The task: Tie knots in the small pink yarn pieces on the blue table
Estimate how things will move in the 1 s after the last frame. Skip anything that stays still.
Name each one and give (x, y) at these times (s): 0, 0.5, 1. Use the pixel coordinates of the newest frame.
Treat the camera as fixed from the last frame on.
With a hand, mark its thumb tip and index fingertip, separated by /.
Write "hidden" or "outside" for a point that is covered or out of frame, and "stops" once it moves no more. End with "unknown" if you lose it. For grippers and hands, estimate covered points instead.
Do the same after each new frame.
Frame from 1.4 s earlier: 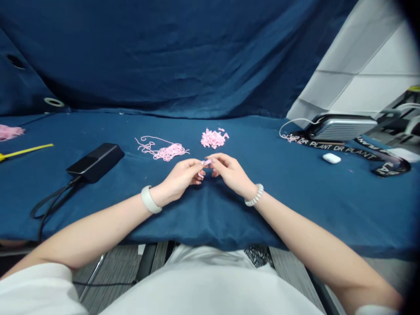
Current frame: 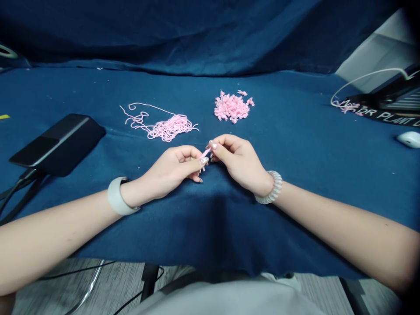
left hand: (208, 162)/(204, 166) (201, 154)/(200, 163) (211, 164)/(201, 168)
right hand: (208, 141)/(211, 152) (248, 98)/(248, 88) (391, 141)/(404, 138)

